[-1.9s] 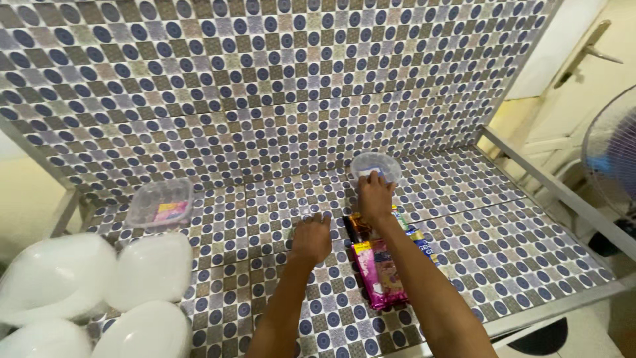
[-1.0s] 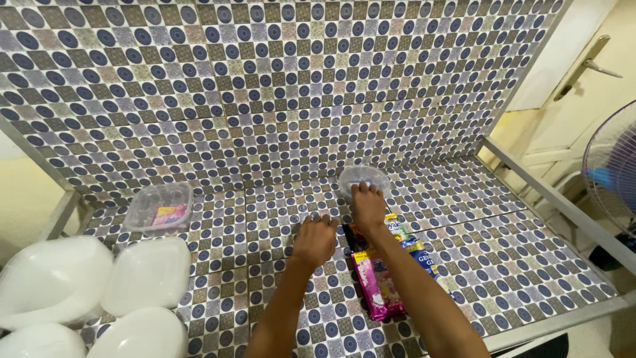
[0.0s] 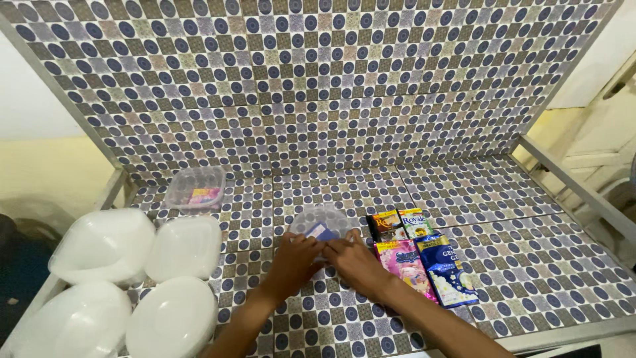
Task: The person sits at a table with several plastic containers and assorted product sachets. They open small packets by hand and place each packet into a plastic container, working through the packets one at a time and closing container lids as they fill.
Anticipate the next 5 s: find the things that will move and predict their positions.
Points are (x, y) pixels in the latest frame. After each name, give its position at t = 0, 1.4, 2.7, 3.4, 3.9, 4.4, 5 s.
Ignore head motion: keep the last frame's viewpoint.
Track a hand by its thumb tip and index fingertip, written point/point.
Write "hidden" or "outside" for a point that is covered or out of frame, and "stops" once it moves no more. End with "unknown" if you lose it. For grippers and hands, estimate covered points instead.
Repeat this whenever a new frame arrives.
round clear plastic container with blue packet: (321, 227) (317, 258) (314, 260) (317, 261) (323, 260) stops
left hand: (326, 263)/(325, 248) (309, 293)/(311, 281) (327, 289)/(320, 271) (325, 294)/(324, 273) (330, 286)/(330, 280) (328, 282)/(326, 273) (344, 294)/(341, 275)
right hand: (339, 265)/(326, 254) (323, 288)/(358, 246) (336, 286)/(352, 251) (349, 275)/(347, 260) (348, 283)/(353, 255) (349, 290)/(356, 251) (352, 286)/(365, 257)

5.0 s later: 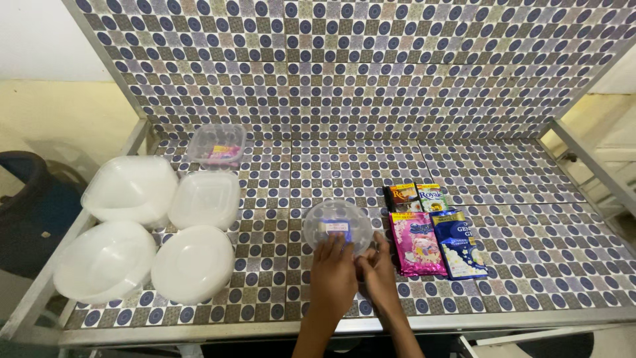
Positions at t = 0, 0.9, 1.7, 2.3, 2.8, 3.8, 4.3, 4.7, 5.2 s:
left hand: (351, 261)/(350, 243) (346, 253)/(347, 240) (357, 268)/(357, 243) (353, 258)/(355, 239) (362, 267)/(355, 247) (360, 266)/(353, 251) (359, 257)/(353, 242) (364, 269)/(358, 251) (369, 261)/(358, 244)
right hand: (358, 255)/(374, 229) (359, 259)/(373, 238) (368, 260)/(370, 237) (364, 255)/(367, 239) (372, 256)/(372, 239) (369, 257)/(367, 239) (366, 260)/(360, 246) (373, 258)/(363, 243) (371, 255)/(364, 242)

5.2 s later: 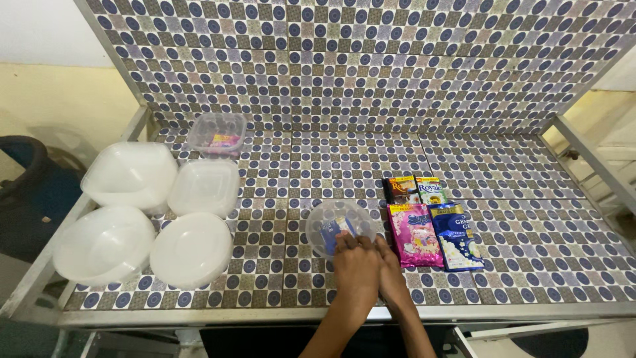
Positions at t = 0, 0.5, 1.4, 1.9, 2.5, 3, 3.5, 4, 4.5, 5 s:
left hand: (367, 254)/(356, 237) (360, 259)/(355, 246) (362, 259)/(362, 243) (364, 263)/(361, 244) (352, 256)/(354, 241) (358, 263)/(358, 240) (361, 257)/(365, 237) (355, 255)/(362, 241) (364, 262)/(365, 239) (346, 252)/(355, 240)

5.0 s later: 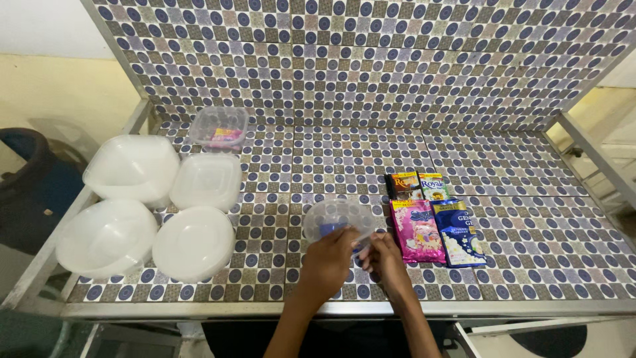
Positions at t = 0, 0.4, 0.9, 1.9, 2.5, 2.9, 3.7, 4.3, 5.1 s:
left hand: (347, 247)/(356, 235) (352, 255)/(358, 239) (353, 250)/(358, 237) (354, 241)/(355, 234) (356, 256)/(350, 244) (362, 248)/(358, 233) (353, 251)/(355, 241) (364, 251)/(359, 235) (356, 257)/(353, 241)
right hand: (375, 237)/(368, 240) (372, 244)/(364, 233) (368, 243)/(367, 235) (367, 248)/(362, 232) (371, 243)/(365, 235) (369, 244)/(367, 232) (372, 241)/(363, 232) (370, 246)/(367, 225) (373, 242)/(366, 235)

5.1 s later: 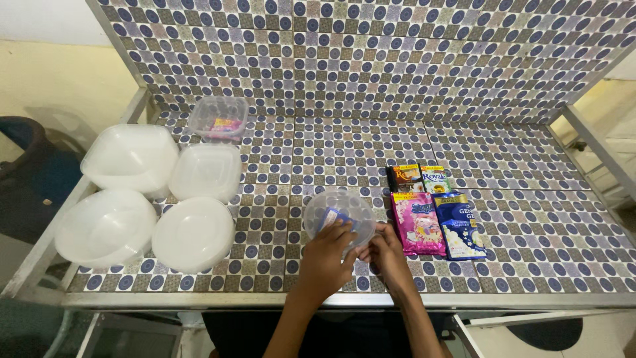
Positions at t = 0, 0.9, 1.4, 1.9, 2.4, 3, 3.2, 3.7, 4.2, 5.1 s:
left hand: (356, 249)/(354, 234) (359, 232)/(356, 224) (360, 248)/(358, 232) (367, 256)/(366, 227) (358, 232)/(358, 223) (358, 250)/(361, 229) (363, 242)/(362, 230) (360, 239)/(362, 223) (362, 245)/(361, 228) (352, 245)/(353, 234)

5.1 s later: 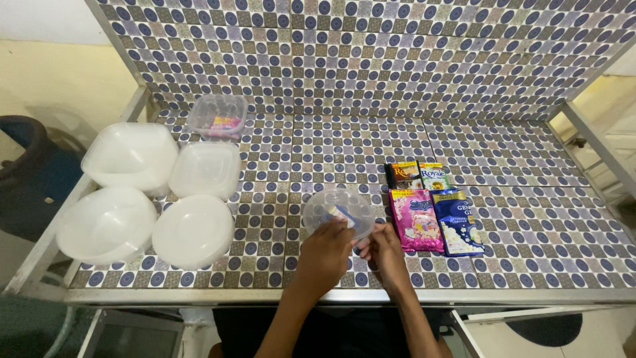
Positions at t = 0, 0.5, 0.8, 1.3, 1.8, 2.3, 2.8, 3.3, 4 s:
left hand: (352, 242)/(352, 231) (361, 245)/(356, 231) (357, 240)/(354, 231) (355, 238)/(351, 233) (364, 244)/(351, 229) (362, 232)/(351, 234) (351, 245)/(349, 234) (367, 240)/(362, 224) (356, 241)/(359, 225)
right hand: (375, 229)/(367, 228) (367, 240)/(368, 216) (366, 238)/(368, 217) (366, 238)/(369, 220) (370, 238)/(368, 219) (367, 241)/(369, 223) (371, 233)/(367, 228) stops

